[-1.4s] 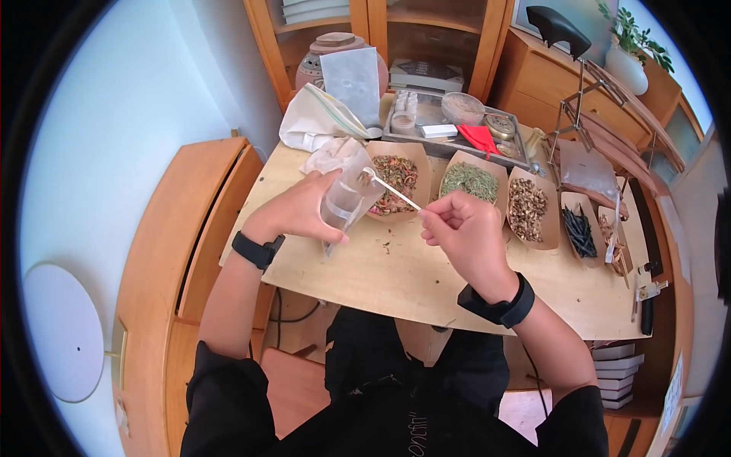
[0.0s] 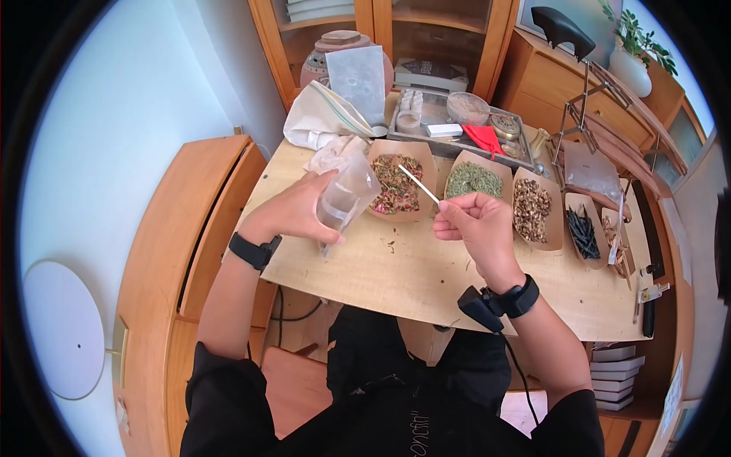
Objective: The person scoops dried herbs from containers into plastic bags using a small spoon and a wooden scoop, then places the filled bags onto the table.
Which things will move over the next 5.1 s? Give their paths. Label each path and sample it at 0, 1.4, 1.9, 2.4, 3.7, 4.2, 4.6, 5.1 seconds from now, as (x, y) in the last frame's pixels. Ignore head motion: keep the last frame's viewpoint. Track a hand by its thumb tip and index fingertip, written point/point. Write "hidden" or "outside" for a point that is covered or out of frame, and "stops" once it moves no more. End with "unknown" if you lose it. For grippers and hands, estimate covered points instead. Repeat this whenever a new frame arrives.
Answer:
translucent mesh bag with floral herbs: (346, 198) (346, 189) (355, 190) (349, 192) (353, 190) (359, 188) (352, 187) (349, 187)
small white spoon: (418, 184) (407, 197) (396, 183) (424, 208) (423, 183) (401, 186) (431, 205) (411, 197)
left hand: (335, 237)/(341, 170) (340, 234)/(337, 157) (347, 231)/(342, 158) (343, 236)/(339, 161) (345, 234)/(343, 160) (351, 229)/(347, 157) (345, 231)/(338, 160) (343, 232)/(336, 160)
right hand: (443, 203)/(443, 207) (427, 211)/(428, 217) (433, 202)/(435, 206) (448, 222)/(447, 223) (441, 196)/(441, 201) (435, 208)/(437, 208) (449, 216)/(449, 220) (428, 207)/(427, 211)

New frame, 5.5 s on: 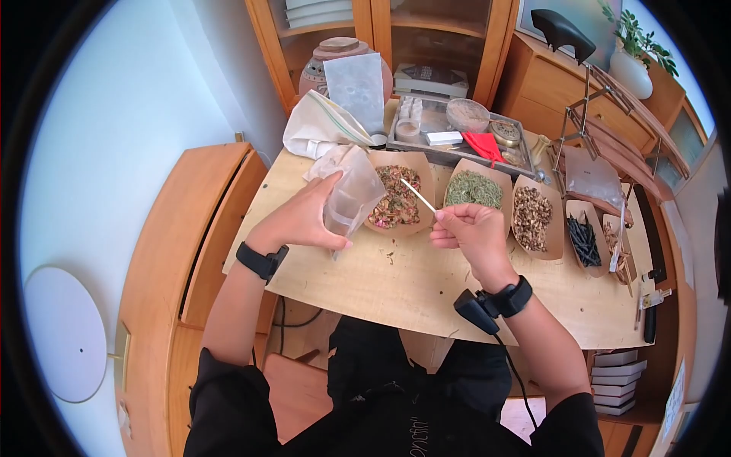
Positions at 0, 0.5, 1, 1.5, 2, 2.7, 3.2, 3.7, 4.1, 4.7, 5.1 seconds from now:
small white spoon: (418, 195) (431, 184) (403, 213) (411, 203) (416, 179) (418, 195) (419, 189) (398, 193) (428, 196) (419, 187) (422, 179)
right hand: (440, 211)/(437, 216) (450, 210)/(448, 210) (423, 223)/(424, 228) (432, 216)/(429, 219) (439, 213)/(441, 211) (434, 203)/(435, 208) (439, 202)/(438, 205) (434, 213)/(435, 213) (446, 202)/(446, 209) (438, 196)/(438, 200) (447, 194)/(446, 198)

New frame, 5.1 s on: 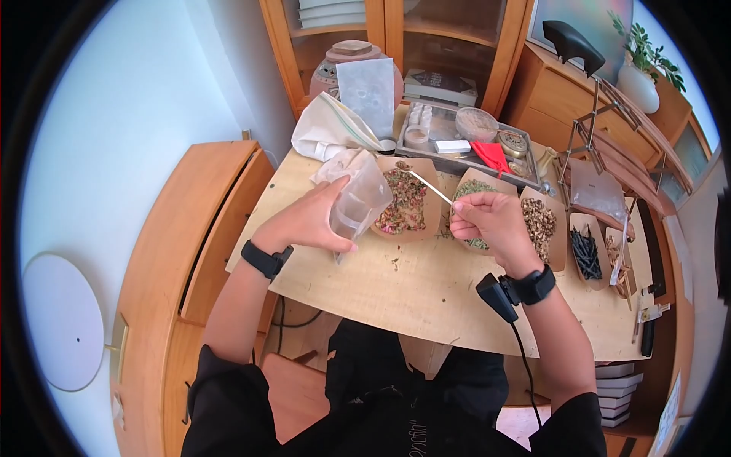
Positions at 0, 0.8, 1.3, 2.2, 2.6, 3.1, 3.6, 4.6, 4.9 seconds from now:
small white spoon: (431, 187) (417, 203) (422, 197) (391, 209) (439, 188) (430, 223) (437, 224) (451, 219) (463, 202)
left hand: (349, 246)/(346, 177) (345, 249)/(346, 179) (352, 250)/(353, 166) (360, 251)/(352, 172) (353, 250)/(346, 173) (350, 245)/(345, 169) (354, 249)/(351, 177) (349, 254)/(345, 182) (345, 248)/(332, 184)
right hand: (455, 204)/(454, 207) (438, 210)/(439, 216) (441, 205)/(441, 210) (427, 223)/(425, 219) (462, 216)/(461, 218) (453, 235)/(450, 240) (447, 239)/(443, 244) (460, 251)/(464, 251) (476, 237)/(479, 237)

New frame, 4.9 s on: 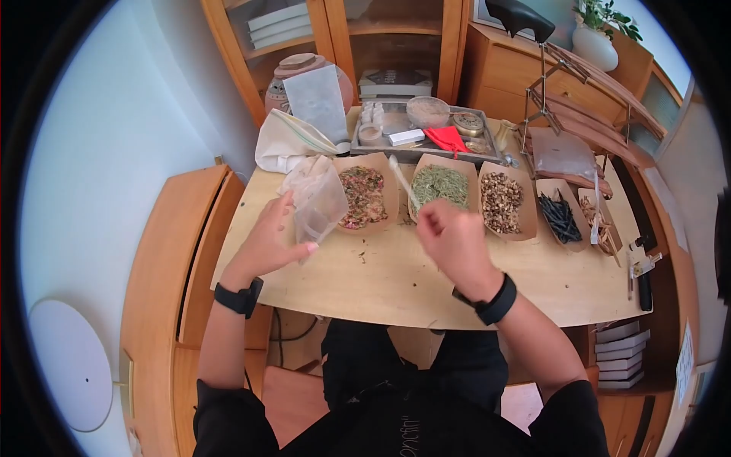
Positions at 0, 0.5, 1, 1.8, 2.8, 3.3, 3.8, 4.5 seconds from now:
small white spoon: (405, 185) (478, 165) (393, 193) (533, 203) (524, 218) stops
translucent mesh bag with ribbon: (563, 154) (563, 154) (563, 154) (563, 154) (567, 156) (577, 160) (570, 161) (422, 171)
left hand: (310, 249)/(291, 192) (286, 222)/(293, 222) (314, 231)/(316, 232) (326, 230)/(307, 193) (389, 172)/(392, 160) (497, 152)/(496, 150) (521, 187)/(490, 137) (452, 177)/(408, 151)
right hand: (428, 216)/(432, 216) (493, 193)/(489, 195) (407, 209)/(408, 212) (547, 215)/(544, 218) (590, 166)/(596, 168) (596, 172)/(597, 182) (594, 176)/(592, 180) (463, 239)/(461, 230)

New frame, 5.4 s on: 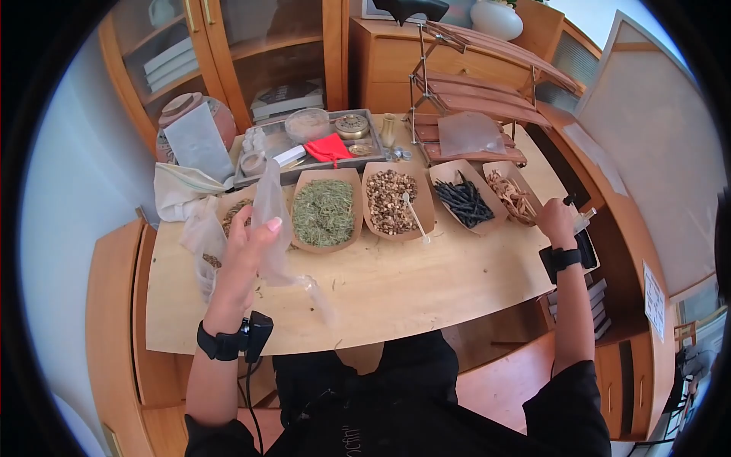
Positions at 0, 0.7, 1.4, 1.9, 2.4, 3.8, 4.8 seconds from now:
translucent mesh bag with ribbon: (271, 219) (258, 224) (276, 225) (286, 230) (285, 229) (275, 234) (286, 225)
wooden tongs: (539, 203) (540, 187) (369, 241) (352, 236) (342, 236) (316, 211) (355, 216)
left hand: (273, 220)/(255, 208) (254, 223)/(249, 215) (262, 222)/(279, 215) (272, 227)/(287, 215) (271, 229)/(286, 215) (267, 219)/(275, 217) (272, 218)/(282, 213)
right hand: (545, 210)/(547, 212) (547, 205)/(550, 209) (392, 261)/(391, 258) (372, 255)/(371, 252) (360, 257)/(363, 249) (361, 230)/(360, 236) (378, 219)/(380, 229)

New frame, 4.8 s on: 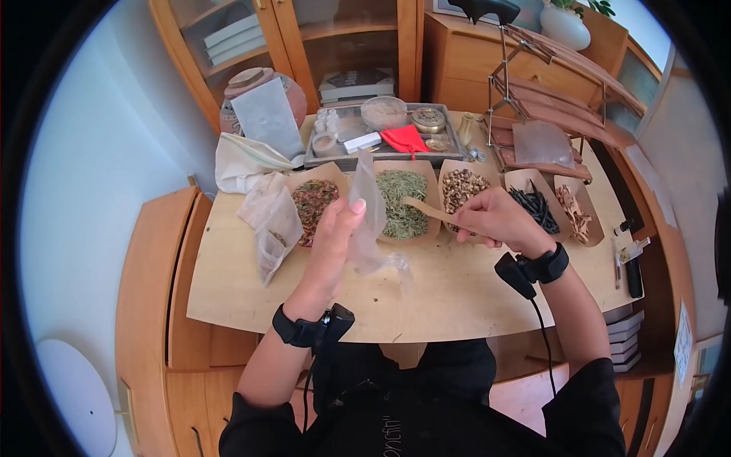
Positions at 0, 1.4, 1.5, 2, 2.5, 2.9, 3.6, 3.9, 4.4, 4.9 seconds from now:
translucent mesh bag with ribbon: (367, 213) (365, 215) (364, 211) (360, 204) (352, 206) (364, 210) (368, 207) (365, 207) (369, 214) (367, 213)
wooden tongs: (435, 213) (436, 170) (428, 157) (397, 186) (422, 176) (434, 201) (409, 211) (422, 209) (440, 193) (415, 188)
left hand: (356, 204)/(360, 199) (359, 195)/(358, 201) (358, 191)/(354, 199) (351, 185)/(352, 192) (339, 187)/(355, 203) (355, 198)/(355, 198) (354, 189)/(360, 188) (352, 194)/(359, 192) (357, 200)/(362, 200) (359, 196)/(362, 202)
right hand: (458, 219)/(457, 229) (474, 179)/(474, 192) (472, 166)/(475, 182) (437, 189)/(439, 200) (472, 195)/(479, 200) (457, 208)/(466, 224) (433, 220)/(438, 220) (444, 221)/(447, 219) (469, 208)/(469, 212) (465, 203)/(466, 209)

